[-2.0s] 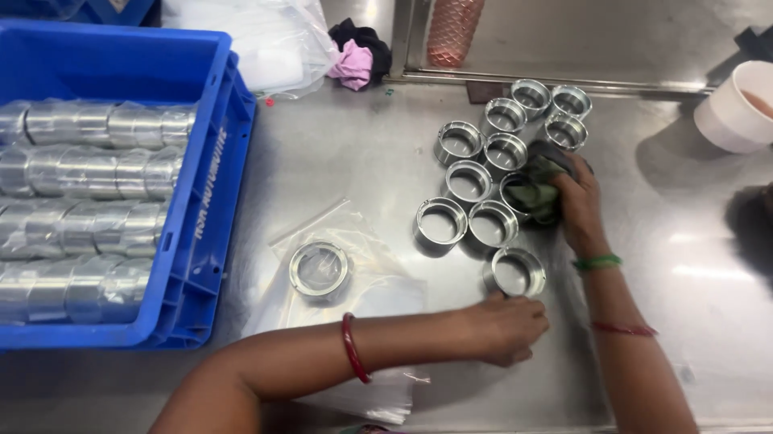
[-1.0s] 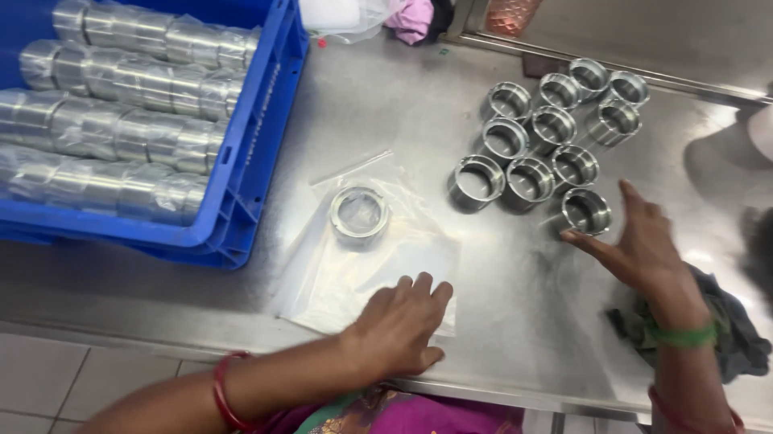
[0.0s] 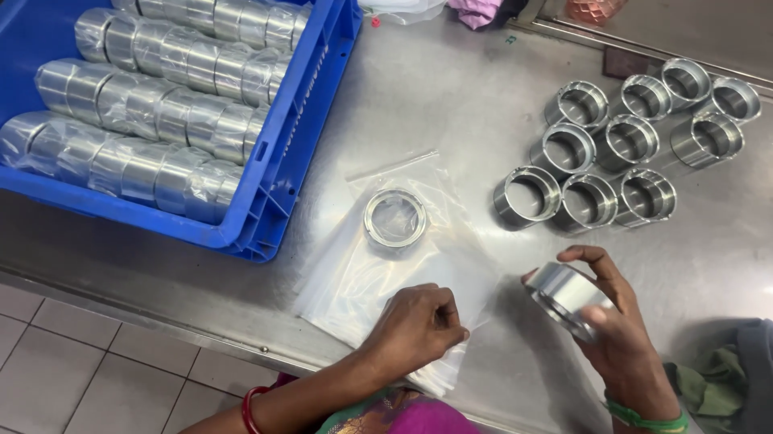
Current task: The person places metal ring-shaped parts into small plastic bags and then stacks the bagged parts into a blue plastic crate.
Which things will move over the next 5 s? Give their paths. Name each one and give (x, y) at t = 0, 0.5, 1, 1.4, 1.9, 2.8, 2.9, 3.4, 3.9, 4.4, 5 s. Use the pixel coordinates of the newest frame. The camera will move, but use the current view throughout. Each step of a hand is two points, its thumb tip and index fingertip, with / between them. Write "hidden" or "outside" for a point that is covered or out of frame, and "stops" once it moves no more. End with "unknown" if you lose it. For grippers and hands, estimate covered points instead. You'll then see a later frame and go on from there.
metal ring: (568, 299) (487, 307) (527, 301) (511, 272) (539, 261) (457, 126) stops
metal ring: (528, 197) (528, 197) (528, 197) (528, 197) (528, 197) (509, 193) (529, 239) (492, 310) (503, 286) (513, 263) (539, 269)
small clear plastic bag: (465, 316) (467, 312) (533, 312) (538, 300) (540, 265) (457, 123) stops
small clear plastic bag: hidden hidden hidden hidden hidden hidden hidden (470, 316) (501, 303) (532, 291) (540, 273)
left hand: (464, 330)/(453, 325) (459, 291)/(446, 302) (515, 278)/(501, 293) (476, 289)/(483, 253) (535, 306)/(498, 258) (467, 327)/(449, 315) (467, 318)/(457, 298) (464, 289)/(455, 299) (521, 265)/(509, 281) (497, 277)/(489, 243) (529, 343)/(508, 285)
right hand: (582, 310)/(562, 256) (504, 284)/(506, 283) (495, 299)/(507, 247) (517, 291)/(516, 294) (508, 263)/(542, 232) (481, 226)/(496, 168) (496, 266)/(505, 208) (484, 303)/(502, 261) (482, 321)/(500, 273) (535, 292)/(524, 288) (522, 260)/(535, 242)

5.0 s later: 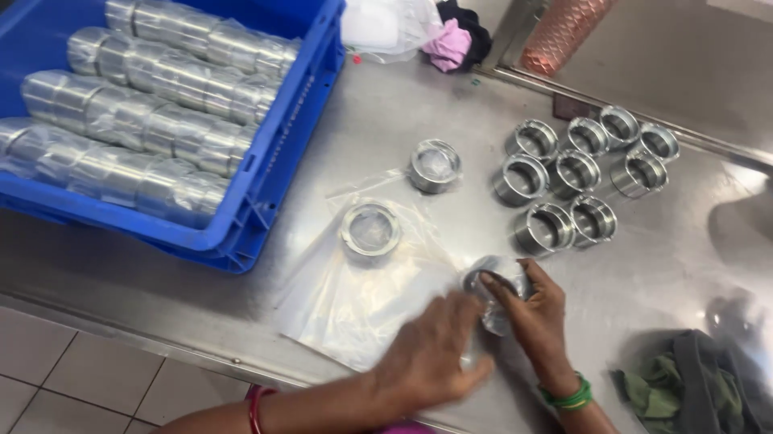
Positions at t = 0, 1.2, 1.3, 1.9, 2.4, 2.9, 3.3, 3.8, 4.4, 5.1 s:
metal ring: (498, 287) (429, 191) stops
metal ring: (523, 178) (531, 248) (500, 280) (487, 279) (478, 278) (481, 287) (477, 269) (464, 133) stops
metal ring: (545, 228) (545, 228) (545, 228) (545, 228) (545, 228) (545, 228) (545, 228) (567, 308) (450, 316) (458, 283)
small clear plastic bag: (498, 289) (429, 189) stops
small clear plastic bag: hidden (443, 301) (455, 309) (481, 303) (503, 299) (496, 285) (481, 267) (496, 200) stops
small clear plastic bag: hidden hidden hidden hidden hidden hidden hidden (418, 325) (438, 321) (484, 300)
left hand: (489, 356)/(470, 302) (447, 309)/(440, 317) (447, 308)/(442, 317) (503, 278)/(489, 286) (473, 295)/(456, 270) (470, 331)/(465, 294) (440, 356)/(443, 341) (437, 341)/(421, 336) (436, 313)/(422, 310) (442, 308)/(441, 268)
right hand: (484, 281)/(496, 265) (499, 272)/(517, 223) (493, 293)/(502, 240) (454, 322)/(469, 279) (489, 309)/(485, 300) (474, 298)/(490, 268) (469, 249)/(472, 254) (516, 325)/(544, 279) (456, 313)/(468, 295) (480, 311)/(474, 293)

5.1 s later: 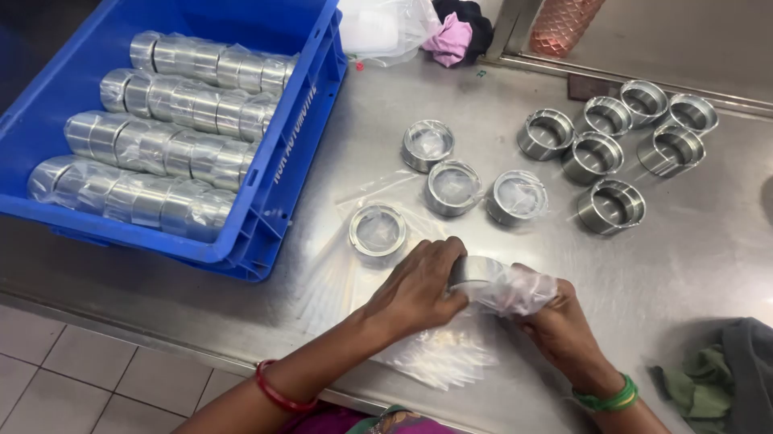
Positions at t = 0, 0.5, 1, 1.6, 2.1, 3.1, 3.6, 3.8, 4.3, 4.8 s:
metal ring: (477, 274) (535, 274) (510, 207) (471, 168) stops
metal ring: (546, 134) (546, 134) (546, 134) (539, 134) (540, 264) (464, 277) (495, 264) (518, 261) (524, 178) (524, 178)
metal ring: (611, 206) (611, 206) (611, 206) (611, 206) (611, 206) (611, 206) (611, 206) (611, 206) (611, 206) (531, 258)
small clear plastic bag: (507, 289) (534, 273) (510, 207) (471, 166) stops
small clear plastic bag: hidden hidden hidden (458, 308) (468, 305) (500, 277) (496, 264) (518, 261) (526, 175) (526, 175)
left hand: (462, 300)/(459, 260) (538, 321)/(512, 269) (469, 339)/(470, 337) (463, 314)/(466, 314) (472, 320)/(467, 302) (462, 305)/(454, 248) (504, 298)/(475, 255) (499, 344)/(486, 279) (458, 329)/(454, 328) (461, 312)/(458, 314)
right hand: (505, 301)/(499, 283) (510, 288)/(543, 251) (522, 182)/(536, 176) (506, 150)/(517, 115) (527, 271)/(544, 226) (503, 300)/(500, 285) (485, 298)/(502, 249) (516, 251)/(521, 241) (551, 160)/(569, 152) (533, 270)/(541, 219)

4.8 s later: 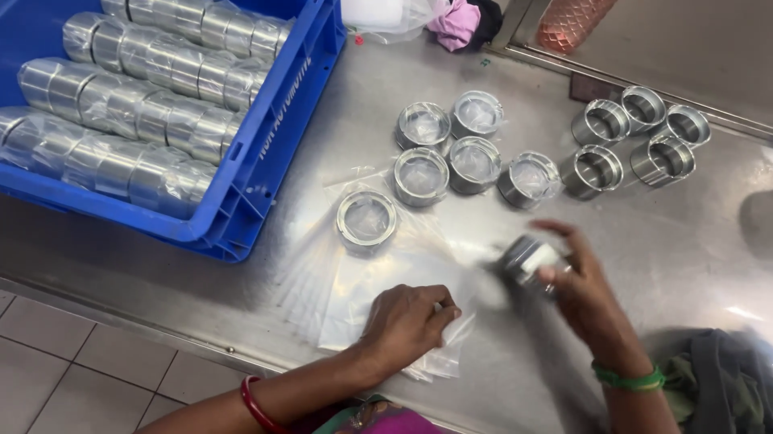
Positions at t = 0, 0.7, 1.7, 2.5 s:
metal ring: (534, 264) hidden (500, 262) (550, 186)
small clear plastic bag: (531, 177) (531, 177) (531, 177) (520, 191)
small clear plastic bag: (457, 316) (501, 311) (500, 262) (550, 186)
left hand: (455, 313)/(450, 313) (500, 284)/(492, 293) (463, 283)/(453, 259) (461, 308)/(461, 270)
right hand: (533, 275)/(540, 224) (461, 310)/(473, 277) (508, 240)/(505, 238) (511, 214)/(561, 154)

